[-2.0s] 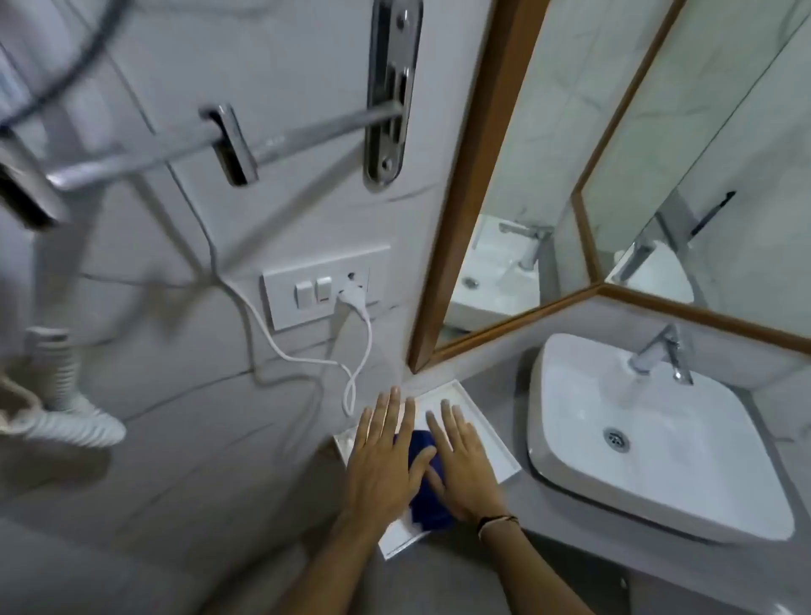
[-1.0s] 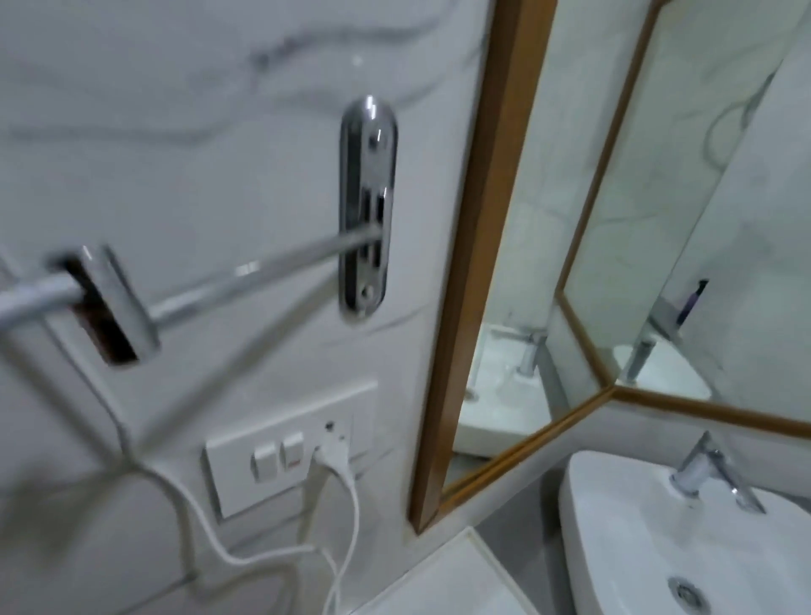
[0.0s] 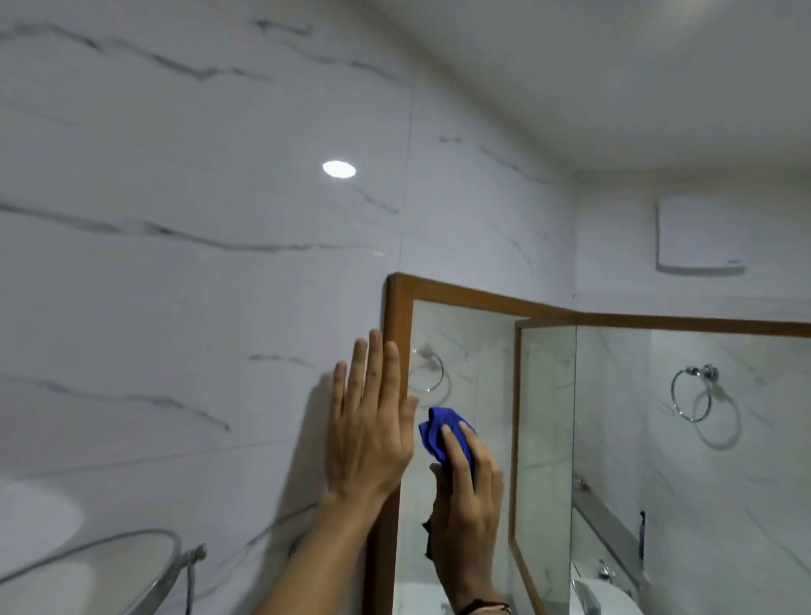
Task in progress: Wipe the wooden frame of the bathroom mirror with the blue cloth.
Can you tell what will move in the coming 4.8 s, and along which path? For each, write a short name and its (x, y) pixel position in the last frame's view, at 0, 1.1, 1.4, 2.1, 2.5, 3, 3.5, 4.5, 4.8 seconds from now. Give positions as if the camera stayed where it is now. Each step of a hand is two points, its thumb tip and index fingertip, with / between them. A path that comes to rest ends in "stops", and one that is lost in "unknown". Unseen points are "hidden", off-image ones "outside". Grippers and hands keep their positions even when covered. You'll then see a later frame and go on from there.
blue cloth: hidden (436, 321) (456, 337) (449, 332) (431, 325) (465, 330) (431, 324) (426, 414) (430, 343)

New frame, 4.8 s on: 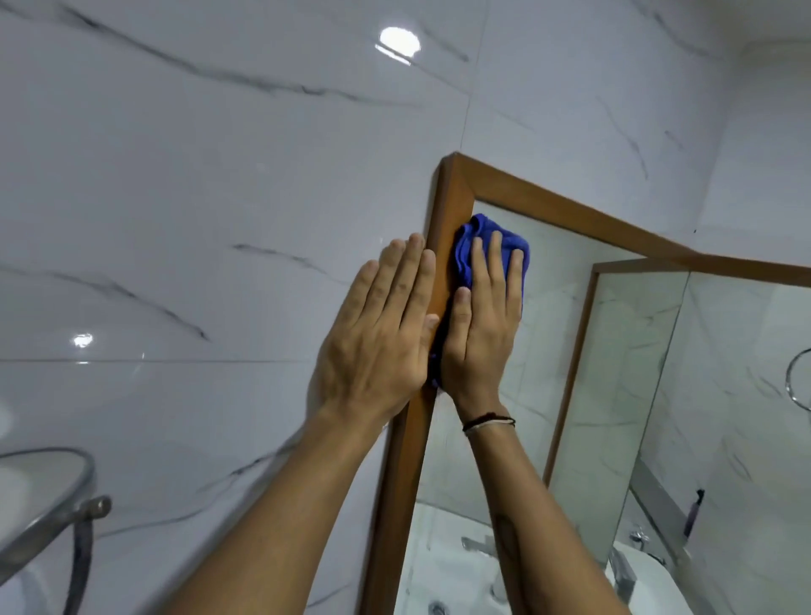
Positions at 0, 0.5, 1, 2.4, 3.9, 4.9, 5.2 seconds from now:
blue cloth: (490, 257) (462, 405) (449, 461) (432, 569) outside outside (448, 467)
left hand: (430, 307)/(415, 245) (418, 367)/(399, 311) (414, 400)/(397, 344) (368, 575)/(362, 528) outside/(350, 579) (381, 562)/(365, 511) (399, 429)/(391, 374)
right hand: (467, 284)/(486, 244) (437, 420)/(455, 374) (420, 486)/(437, 437) (405, 595)/(425, 543) outside outside/(408, 599) (421, 493)/(438, 444)

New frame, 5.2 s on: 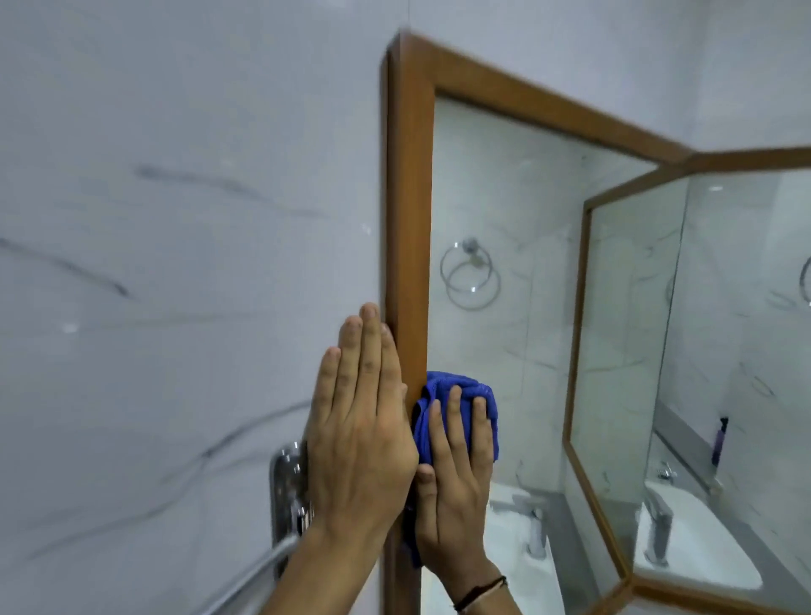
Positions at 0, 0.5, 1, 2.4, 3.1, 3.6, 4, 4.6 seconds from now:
blue cloth: (455, 418) (468, 149) (477, 157) (455, 386) (449, 541) outside outside outside
left hand: (391, 382)/(372, 322) (375, 191)/(367, 107) (379, 197)/(369, 116) (389, 324)/(371, 266) (393, 457)/(371, 406) (391, 566)/(369, 514) (391, 613)/(373, 558) outside
right hand: (429, 451)/(441, 396) (437, 163)/(451, 113) (470, 167)/(485, 118) (430, 412)/(443, 360) (420, 578)/(436, 523) outside/(437, 603) outside outside

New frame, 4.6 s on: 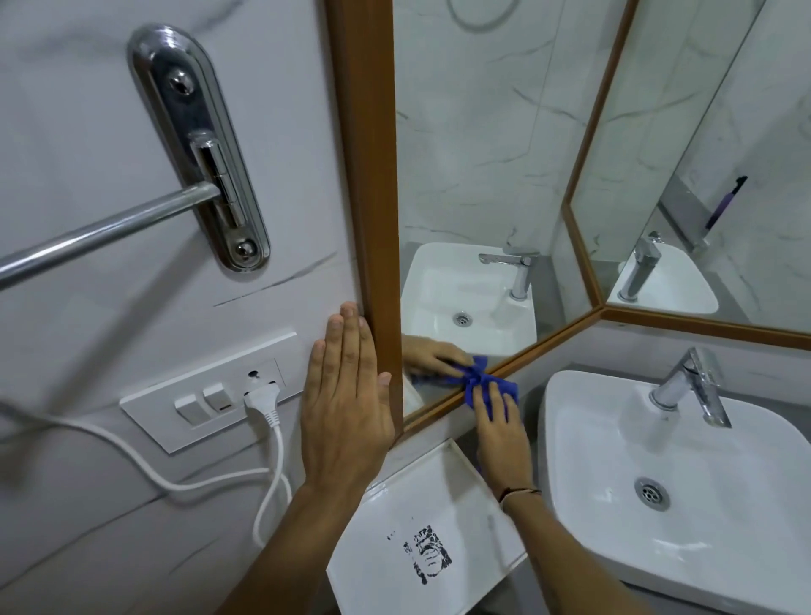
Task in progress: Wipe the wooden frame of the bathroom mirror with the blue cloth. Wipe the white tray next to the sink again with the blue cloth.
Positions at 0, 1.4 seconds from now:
blue cloth: (492, 394) (407, 528)
left hand: (378, 369)/(351, 318) (374, 584)/(354, 592)
right hand: (491, 435)/(482, 386) (386, 543)/(397, 513)

